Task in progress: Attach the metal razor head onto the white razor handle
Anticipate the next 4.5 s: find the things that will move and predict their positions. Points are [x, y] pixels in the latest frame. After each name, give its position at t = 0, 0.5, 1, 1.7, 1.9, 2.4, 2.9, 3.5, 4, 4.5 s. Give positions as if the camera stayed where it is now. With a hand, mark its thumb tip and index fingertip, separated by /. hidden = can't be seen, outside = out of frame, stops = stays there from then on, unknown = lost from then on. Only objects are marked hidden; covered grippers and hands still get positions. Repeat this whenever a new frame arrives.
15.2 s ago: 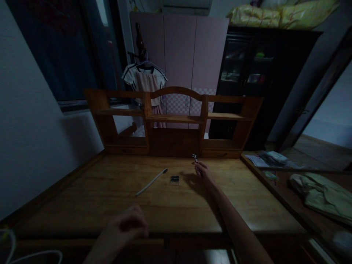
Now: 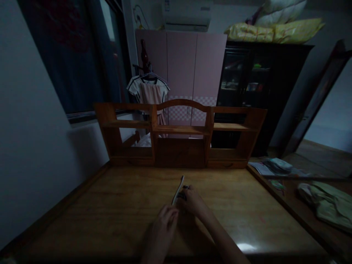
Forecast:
razor with metal head: [186, 189] [196, 187] [192, 184] [190, 185] [187, 184] [188, 179] stops
left hand: [176, 215]/[181, 215] [174, 194]/[178, 193] [175, 183]/[174, 185] [181, 173]/[182, 173] [182, 175]/[183, 175] [182, 175]/[183, 174] [182, 175]/[185, 176] [184, 177]/[187, 179] stops
right hand: [182, 200]/[181, 196] [198, 194]/[191, 188] [191, 188]/[186, 183] [189, 185]/[185, 181] [189, 187]/[186, 180] [192, 182]/[187, 179] [190, 181]/[188, 181] [190, 180]/[190, 185] [191, 180]/[191, 186] [191, 179]/[194, 186]

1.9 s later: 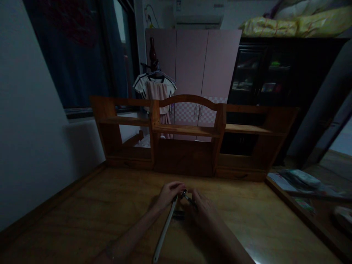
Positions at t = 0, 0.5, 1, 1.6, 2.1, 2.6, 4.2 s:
razor with metal head: [189, 199] [191, 193] [192, 193] [192, 193] [191, 194] [191, 193] [209, 193]
left hand: [184, 186]/[185, 185] [183, 186]/[185, 184] [184, 187]/[187, 188] [186, 190]/[189, 191] [185, 189]/[189, 191] [185, 190]/[188, 190] [179, 221]/[177, 203]
right hand: [192, 203]/[188, 193] [195, 198]/[189, 192] [193, 196]/[190, 195] [194, 194]/[193, 201] [194, 195]/[194, 202] [195, 193]/[198, 203] [211, 185]/[205, 193]

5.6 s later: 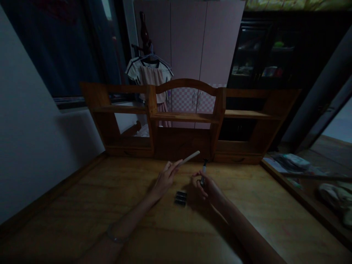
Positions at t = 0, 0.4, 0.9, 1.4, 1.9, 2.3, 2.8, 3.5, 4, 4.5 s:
long white toothbrush-like handle with dark tip: [184, 161] [185, 169] [184, 169] [182, 165] [186, 165] [184, 165] [187, 167] [185, 167] [186, 166] [184, 164]
razor with metal head: hidden [203, 176] [204, 175] [205, 175] [205, 173] [205, 173] [215, 168] [213, 168] [214, 168] [206, 173]
left hand: [178, 169]/[182, 160] [179, 174]/[184, 169] stops

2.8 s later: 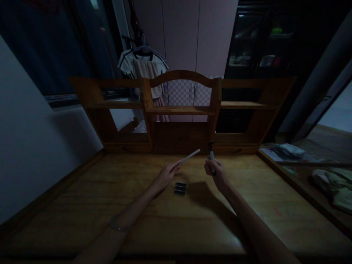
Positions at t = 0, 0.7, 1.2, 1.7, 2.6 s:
razor with metal head: [212, 158] [209, 158] [210, 158] [203, 163] [207, 160]

